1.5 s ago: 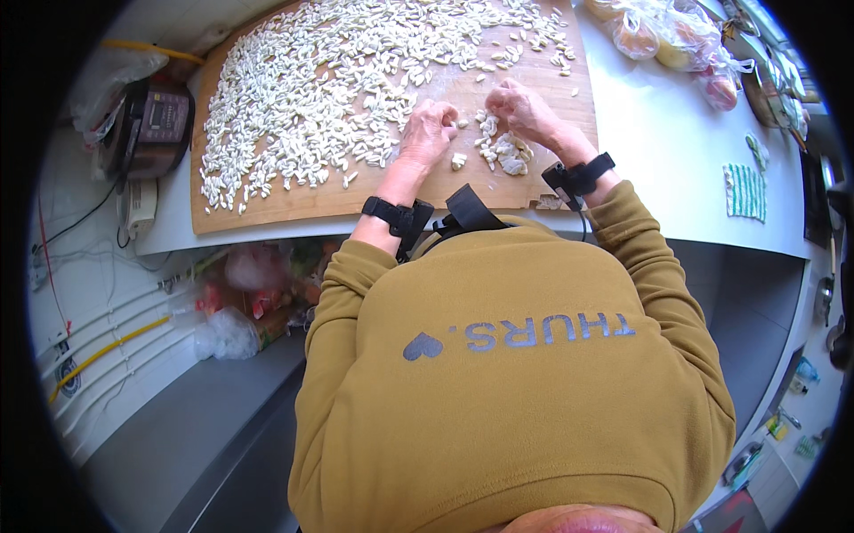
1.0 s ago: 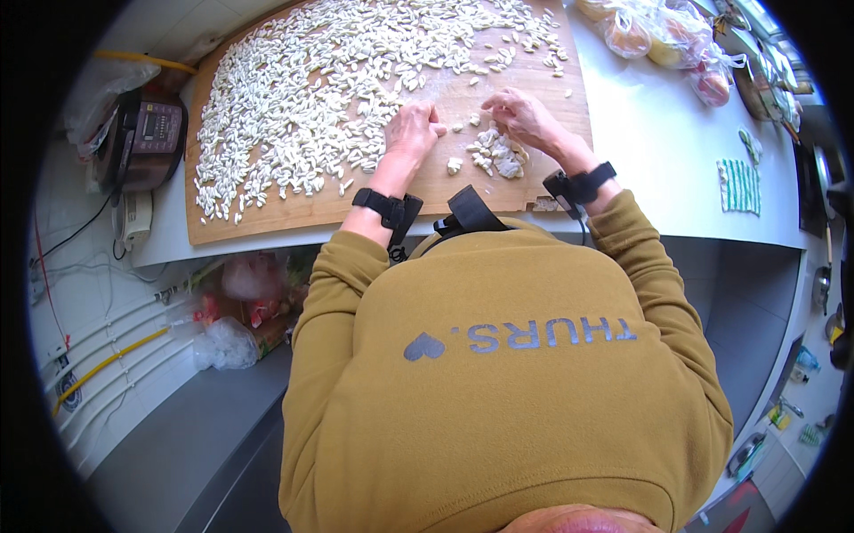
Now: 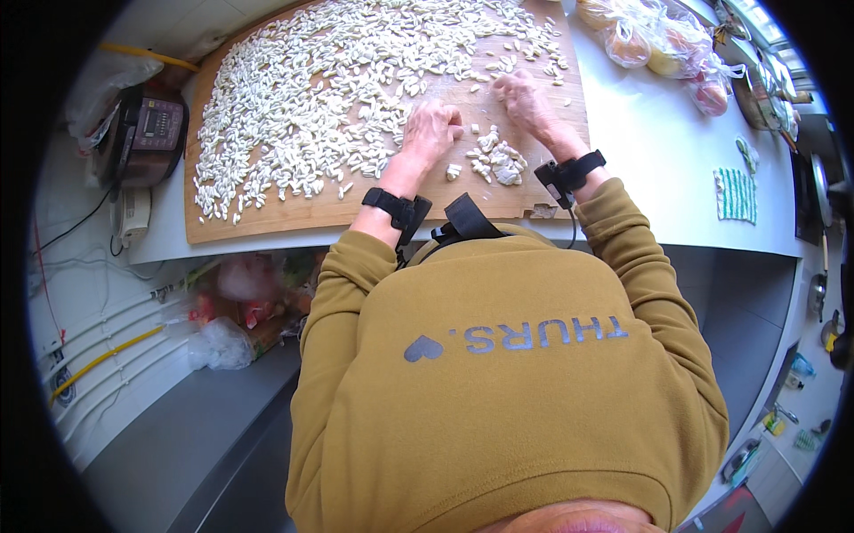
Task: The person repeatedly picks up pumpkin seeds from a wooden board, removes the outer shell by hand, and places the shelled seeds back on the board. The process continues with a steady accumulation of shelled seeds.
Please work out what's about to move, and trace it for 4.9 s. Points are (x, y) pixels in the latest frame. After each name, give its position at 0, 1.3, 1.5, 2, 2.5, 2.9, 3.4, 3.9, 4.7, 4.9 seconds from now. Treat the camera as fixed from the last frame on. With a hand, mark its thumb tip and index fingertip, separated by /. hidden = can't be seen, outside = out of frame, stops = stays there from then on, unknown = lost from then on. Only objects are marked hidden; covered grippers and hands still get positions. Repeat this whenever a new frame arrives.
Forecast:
small pale dough piece: (458, 132) (484, 96) (486, 98) hidden hidden hidden hidden hidden hidden hidden
small pale dough piece: hidden hidden hidden (491, 132) (491, 132) (484, 127) (492, 112) (476, 116) (486, 112) (499, 107)
left hand: (456, 130)/(453, 122) (486, 105)/(487, 93) (482, 104)/(485, 96) (426, 118)/(422, 114) (422, 93)/(427, 88) (474, 117)/(478, 105) (492, 120)/(489, 102) (474, 114)/(479, 109) (486, 120)/(486, 99) (499, 113)/(500, 105)
right hand: (503, 97)/(495, 90) (489, 93)/(488, 94) (487, 94)/(488, 95) (511, 120)/(517, 116) (514, 102)/(503, 92) (499, 125)/(496, 120) (502, 119)/(496, 113) (520, 133)/(524, 129) (525, 102)/(521, 100) (524, 109)/(521, 104)

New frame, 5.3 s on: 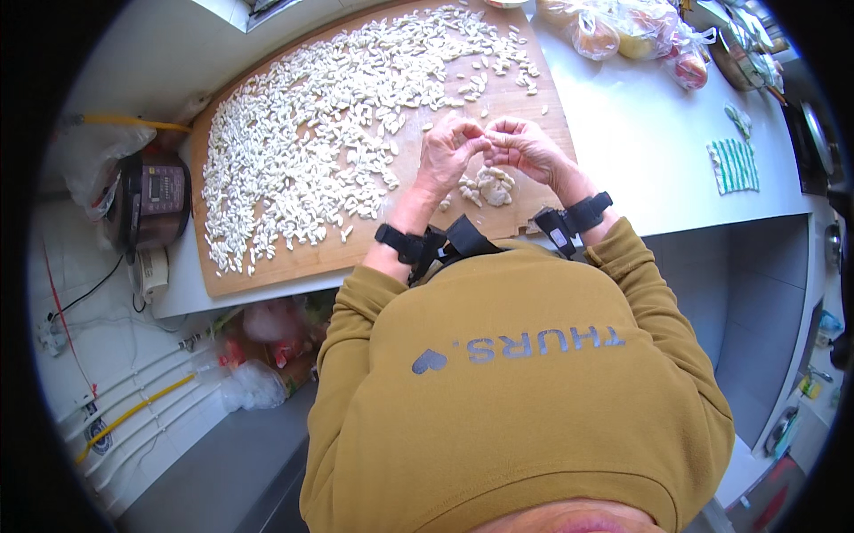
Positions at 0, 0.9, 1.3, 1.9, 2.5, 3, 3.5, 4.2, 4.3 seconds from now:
small pale dough piece: hidden hidden hidden (467, 133) (484, 126) (466, 133) (445, 139) (465, 145) (466, 144)
left hand: (486, 143)/(482, 136) (451, 152)/(443, 150) (443, 126)/(445, 130) (455, 121)/(473, 116) (461, 125)/(466, 118) (475, 134)/(477, 135) (449, 139)/(450, 141) (459, 145)/(465, 138) (460, 145)/(466, 137)
right hand: (491, 134)/(487, 134) (518, 134)/(523, 128) (532, 101)/(511, 86) (476, 139)/(473, 129) (497, 122)/(494, 119) (483, 129)/(483, 127) (503, 139)/(502, 136) (523, 137)/(523, 131) (524, 137)/(522, 131)

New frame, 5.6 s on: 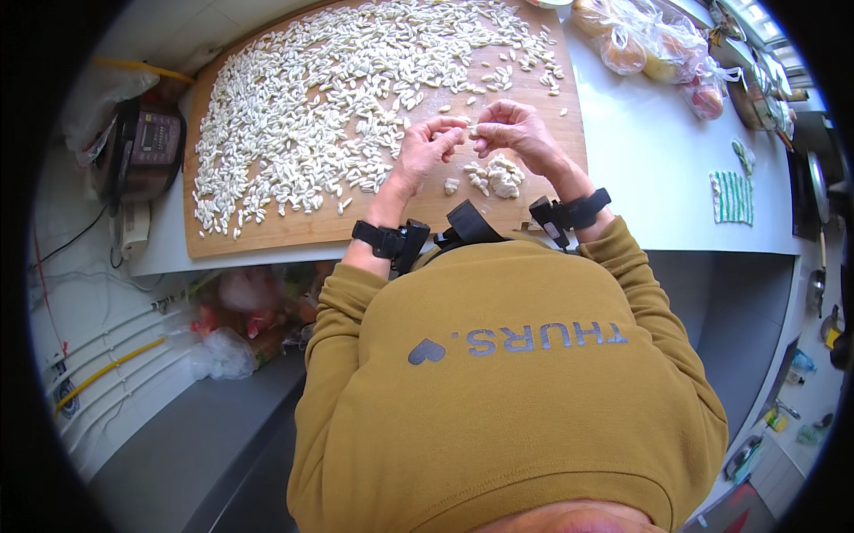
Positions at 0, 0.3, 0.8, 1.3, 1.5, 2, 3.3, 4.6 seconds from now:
small pale dough piece: hidden hidden hidden hidden (459, 133) (459, 130) (417, 153) (454, 137)
left hand: (461, 134)/(465, 126) (470, 139)/(471, 127) (450, 154)/(446, 150) (451, 133)/(441, 130) (446, 117)/(441, 119) (431, 98)/(460, 108) (411, 147)/(416, 139) (449, 135)/(454, 118)
right hand: (480, 125)/(477, 126) (476, 130)/(475, 130) (479, 151)/(477, 146) (482, 128)/(471, 122) (497, 106)/(474, 97) (474, 132)/(469, 118) (469, 151)/(472, 149) (466, 136)/(463, 130)

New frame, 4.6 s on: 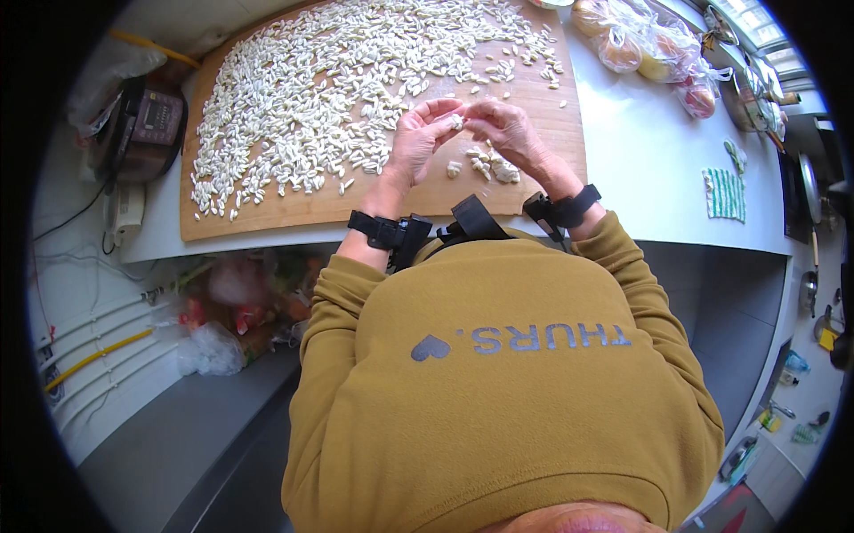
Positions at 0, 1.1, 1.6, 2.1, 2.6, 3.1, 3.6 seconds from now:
small pale dough piece: (458, 123) (475, 117) (444, 118) (444, 126) (483, 110) (485, 112) (454, 117)
left hand: (454, 119)/(458, 104) (469, 118)/(473, 115) (439, 119)/(445, 112) (443, 129)/(443, 120) (478, 114)/(479, 107) (479, 112)/(481, 108) (454, 113)/(453, 111)
right hand: (469, 122)/(467, 116) (482, 115)/(476, 117) (527, 122)/(526, 121) (511, 115)/(518, 110) (501, 106)/(490, 106) (495, 105)/(491, 106) (537, 133)/(538, 129)

